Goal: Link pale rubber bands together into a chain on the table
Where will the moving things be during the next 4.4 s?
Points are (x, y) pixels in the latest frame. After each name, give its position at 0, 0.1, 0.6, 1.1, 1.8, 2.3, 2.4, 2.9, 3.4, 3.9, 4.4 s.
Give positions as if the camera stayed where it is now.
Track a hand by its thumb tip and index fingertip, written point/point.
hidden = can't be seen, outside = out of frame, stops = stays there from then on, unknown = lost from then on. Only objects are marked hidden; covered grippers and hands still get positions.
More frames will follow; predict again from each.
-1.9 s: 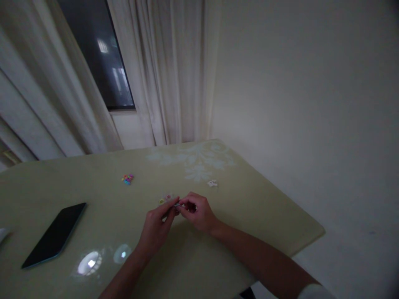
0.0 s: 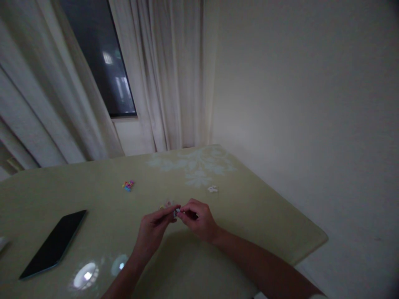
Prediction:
clear plastic box: (166, 207) (166, 207) (166, 207) (166, 207) (166, 207) (166, 211) (166, 211) (170, 213) (179, 222) stops
clear lid with white label: (213, 189) (213, 189) (213, 189) (213, 189) (213, 189) (212, 190) (212, 190) (211, 190) (182, 215) (181, 218) (182, 218)
short rubber band chain: (178, 212) (178, 213) (179, 212) (175, 207) (170, 208) hidden hidden hidden hidden hidden hidden
bunch of pale rubber bands: (166, 205) (166, 205) (166, 205) (166, 205) (166, 205) (164, 212) (165, 211) (171, 213) (179, 223) stops
left hand: (175, 213)/(178, 207) (176, 214)/(179, 208) (177, 215)/(180, 209) (166, 205)/(168, 197) (167, 219)/(167, 199) (166, 218)/(166, 199) (167, 218)/(164, 198) (170, 221)/(167, 202) (180, 230)/(181, 207) stops
right hand: (177, 215)/(178, 215) (177, 216)/(177, 216) (178, 216)/(179, 214) (179, 210)/(182, 210) (175, 209)/(172, 209) (174, 207)/(174, 207) (187, 187)/(188, 187) (208, 199)/(206, 187) (182, 233)/(175, 215) (185, 231)/(174, 216) (185, 234)/(176, 214)

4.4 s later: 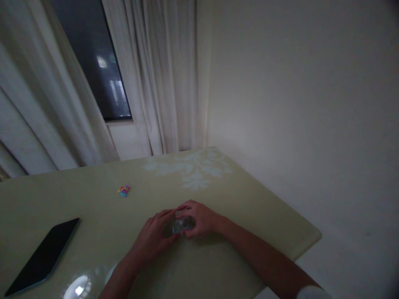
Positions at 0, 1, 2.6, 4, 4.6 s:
clear plastic box: (178, 227) (179, 222) (217, 178) (217, 178) (202, 191)
clear lid with white label: (180, 222) (180, 217) (218, 176) (218, 176) (202, 188)
bunch of pale rubber bands: (178, 228) (179, 223) (217, 179) (217, 179) (202, 192)
left hand: (177, 232)/(180, 212) (175, 230)/(177, 210) (186, 256)/(195, 255) (191, 237)/(193, 264) (175, 223)/(176, 207)

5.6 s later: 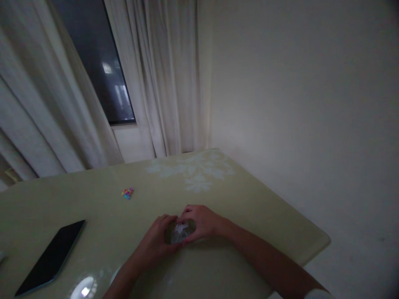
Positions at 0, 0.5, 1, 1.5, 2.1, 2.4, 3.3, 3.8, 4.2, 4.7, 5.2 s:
clear plastic box: (180, 233) (181, 233) (180, 232) (180, 231) (172, 220) (174, 213) (168, 213) (154, 211) (159, 214) stops
clear lid with white label: (181, 228) (181, 227) (188, 207) (214, 187) stops
bunch of pale rubber bands: (180, 234) (181, 234) (180, 232) (180, 231) (172, 220) (175, 217) (174, 225) (173, 226) (176, 224) (180, 224) (181, 225)
left hand: (180, 241)/(180, 220) (181, 241)/(179, 219) (178, 241)/(173, 210) (175, 245)/(174, 215) (171, 227)/(170, 207) (166, 223)/(175, 206) (159, 219)/(170, 204) (160, 214)/(150, 201) (159, 216)/(151, 205) (180, 230)/(181, 219) (174, 226)/(179, 224)
right hand: (184, 247)/(176, 225) (183, 245)/(176, 224) (187, 221)/(185, 201) (210, 193)/(212, 187) (179, 224)/(173, 212) (178, 226)/(173, 210) (173, 236)/(172, 215) (176, 230)/(175, 221) (181, 220)/(178, 218) (184, 228)/(180, 218) (184, 219)/(178, 219)

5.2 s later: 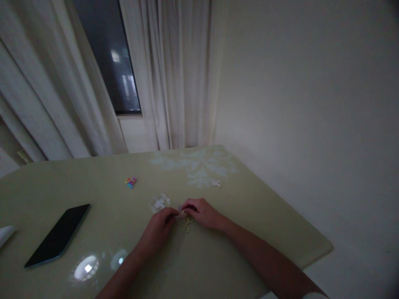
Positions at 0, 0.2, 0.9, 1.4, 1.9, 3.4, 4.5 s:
bunch of pale rubber bands: (182, 217) (181, 218) (179, 219) (180, 222) (182, 220) (176, 224) (179, 225)
left hand: (175, 217)/(180, 216) (172, 216)/(178, 214) (173, 227)/(178, 217) (172, 228)/(175, 214) (181, 222)/(182, 222) (167, 234)/(173, 223) (167, 242)/(175, 220)
right hand: (185, 211)/(179, 211) (184, 211)/(180, 211) (180, 225)/(177, 214) (184, 223)/(181, 209) (183, 221)/(180, 217) (180, 225)/(180, 217) (181, 216)/(178, 217)

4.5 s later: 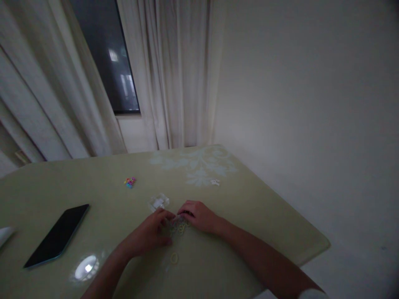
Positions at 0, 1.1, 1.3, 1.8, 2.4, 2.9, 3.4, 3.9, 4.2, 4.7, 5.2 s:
left hand: (166, 242)/(175, 219) (173, 257)/(181, 226) (178, 227)/(179, 226) (170, 246)/(178, 222) (171, 218)/(176, 219) (179, 235)/(181, 213) (178, 246)/(179, 222) (177, 222)/(178, 223) (174, 218)/(175, 220) (167, 218)/(173, 218) (176, 224)/(177, 224)
right hand: (180, 216)/(177, 217) (184, 233)/(179, 223) (183, 222)/(179, 220) (184, 240)/(176, 218) (185, 216)/(180, 215) (183, 233)/(178, 217) (182, 246)/(176, 221) (179, 224)/(180, 222) (180, 216)/(179, 216) (185, 237)/(178, 213) (177, 224)/(178, 223)

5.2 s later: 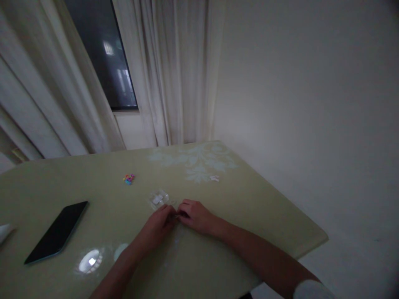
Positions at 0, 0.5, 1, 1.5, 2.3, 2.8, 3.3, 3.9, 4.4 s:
bunch of pale rubber bands: (176, 216) (178, 218) (179, 219) (178, 224) (179, 221) (179, 211) (180, 211) (182, 210) (177, 213)
left hand: (176, 219)/(177, 220) (170, 209)/(177, 204) (172, 213)/(178, 215) (165, 240)/(174, 219) (164, 237)/(172, 219) (177, 213)/(181, 211) (173, 207)/(175, 207) (172, 211)/(176, 212) (178, 220)/(180, 207)
right hand: (177, 220)/(178, 218) (187, 229)/(179, 212) (184, 224)/(181, 214) (202, 272)/(201, 266) (186, 230)/(183, 211) (181, 214)/(180, 211) (185, 202)/(184, 203) (186, 207)/(186, 204) (180, 216)/(177, 210)

